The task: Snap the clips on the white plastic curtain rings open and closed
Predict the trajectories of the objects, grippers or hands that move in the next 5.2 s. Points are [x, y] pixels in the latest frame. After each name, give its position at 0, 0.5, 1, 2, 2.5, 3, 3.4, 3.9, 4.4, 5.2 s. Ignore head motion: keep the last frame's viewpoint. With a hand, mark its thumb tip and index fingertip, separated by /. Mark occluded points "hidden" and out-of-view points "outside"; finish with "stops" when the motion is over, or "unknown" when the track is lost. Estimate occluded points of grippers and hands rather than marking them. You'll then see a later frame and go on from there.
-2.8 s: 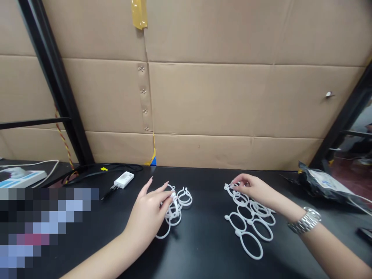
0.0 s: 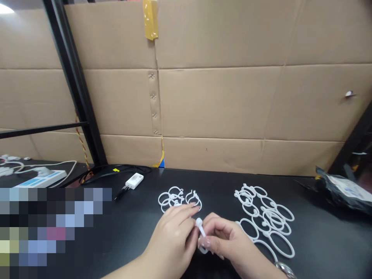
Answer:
white plastic curtain ring: [202, 236] [203, 233] [202, 237] [195, 222] [181, 211] hidden hidden hidden hidden hidden
white plastic curtain ring: hidden hidden hidden hidden [247, 203] [224, 203] [202, 232] [203, 244] [190, 218] [192, 225]
left hand: [194, 226]/[202, 225] [195, 225]/[203, 225] [195, 228]/[205, 227] [189, 212]/[198, 212] [178, 199]/[183, 197] [196, 215]/[201, 197] [199, 224]/[210, 221] [194, 228]/[208, 230] [186, 206]/[192, 206] [178, 200]/[187, 192]
right hand: [202, 242]/[205, 245] [201, 235]/[205, 256] [201, 234]/[207, 265] [206, 225]/[199, 230] [240, 207]/[251, 208] [228, 200]/[232, 208] [206, 239]/[207, 245] [200, 253]/[202, 277] [222, 199]/[217, 197] [238, 196]/[246, 201]

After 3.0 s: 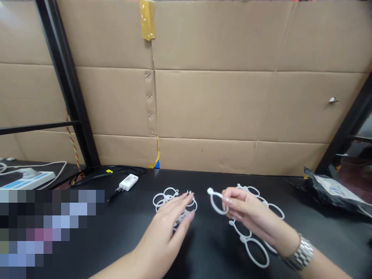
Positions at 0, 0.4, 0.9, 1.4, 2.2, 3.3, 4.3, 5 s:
white plastic curtain ring: [219, 202] [196, 232] [197, 244] [185, 218] [191, 239] stops
white plastic curtain ring: hidden hidden hidden hidden [239, 196] [198, 245] [175, 212] hidden
white plastic curtain ring: hidden hidden hidden hidden hidden [222, 207] [224, 207] [204, 222]
left hand: [191, 215]/[196, 198] [193, 224]/[205, 221] [188, 228]/[203, 230] [181, 207]/[187, 207] [173, 201]/[182, 192] [193, 229]/[202, 228] [174, 204]/[180, 200] [197, 225]/[204, 220]
right hand: [222, 200]/[226, 207] [200, 238]/[201, 245] [194, 253]/[196, 277] [217, 199]/[212, 198] [233, 196]/[240, 201] outside [219, 210]/[228, 208] [210, 217]/[213, 224]

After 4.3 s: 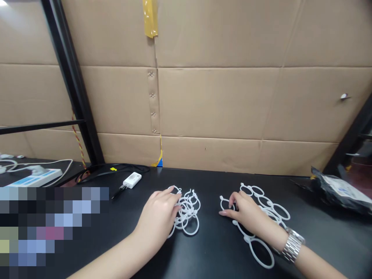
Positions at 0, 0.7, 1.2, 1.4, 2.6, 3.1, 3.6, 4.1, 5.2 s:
white plastic curtain ring: [228, 206] [208, 221] [200, 234] [200, 234] hidden hidden hidden hidden hidden
white plastic curtain ring: [241, 200] [241, 200] [241, 200] [241, 200] [242, 201] [205, 222] [197, 223] [182, 208] hidden
left hand: [177, 202]/[183, 198] [201, 224]/[207, 219] [193, 226]/[206, 228] [194, 225]/[203, 237] [179, 205]/[190, 193] [198, 228]/[205, 213] [188, 213]/[196, 214] [168, 201]/[182, 195] [182, 208]/[188, 196]
right hand: [222, 209]/[231, 208] [214, 216]/[217, 224] [198, 245]/[201, 258] [197, 245]/[202, 261] [237, 201]/[245, 203] [210, 225]/[211, 229] [207, 219]/[204, 219] [239, 229]/[246, 229] [243, 227]/[241, 228]

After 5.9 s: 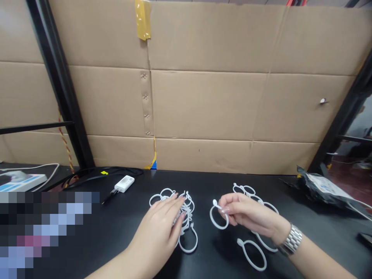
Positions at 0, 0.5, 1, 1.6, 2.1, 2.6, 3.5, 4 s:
white plastic curtain ring: [219, 217] [199, 239] [194, 241] [191, 240] [195, 243] stops
left hand: [182, 216]/[188, 202] [189, 231]/[202, 232] [188, 231]/[198, 240] [184, 228]/[197, 226] [187, 237]/[199, 235] [184, 235]/[198, 237] [183, 232]/[196, 244] [182, 235]/[196, 232]
right hand: [221, 212]/[223, 214] [199, 248]/[199, 238] [189, 254]/[206, 257] [188, 250]/[188, 264] [189, 247]/outside [189, 245]/outside [188, 242]/outside [189, 243]/outside

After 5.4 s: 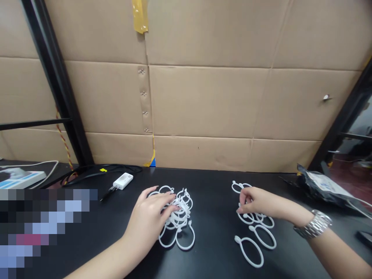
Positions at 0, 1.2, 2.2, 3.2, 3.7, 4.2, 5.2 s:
white plastic curtain ring: [248, 212] [234, 201] [194, 235] [189, 234] [201, 258] [200, 256] [186, 226]
left hand: [176, 204]/[176, 202] [172, 202]/[179, 184] [187, 226]/[197, 223] [182, 227]/[192, 222] [195, 245]/[204, 240] [192, 242]/[203, 242] [178, 216]/[187, 225]
right hand: [240, 210]/[244, 207] [230, 202]/[238, 205] [188, 251]/[188, 267] [186, 236]/[183, 272] [180, 269]/outside unknown

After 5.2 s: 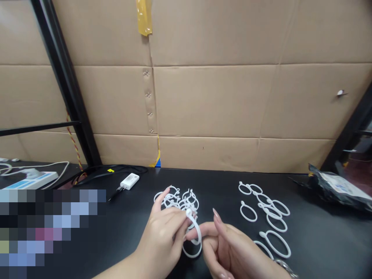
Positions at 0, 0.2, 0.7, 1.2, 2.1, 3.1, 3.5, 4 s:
white plastic curtain ring: [194, 228] [190, 221] [181, 209] [184, 210] [197, 238] [196, 231] [195, 229] [193, 232]
left hand: [185, 217]/[194, 227] [183, 214]/[190, 223] [179, 201]/[182, 215] [181, 204]/[183, 218] [187, 224]/[195, 234] [187, 223]/[196, 232] [186, 220]/[194, 230] [184, 224]/[193, 233]
right hand: [214, 207]/[187, 236] [212, 208]/[188, 223] [227, 193]/[203, 196] [226, 194]/[198, 199] [192, 263]/[191, 212] [206, 235]/[189, 214] [205, 233]/[189, 213] [207, 237]/[188, 219]

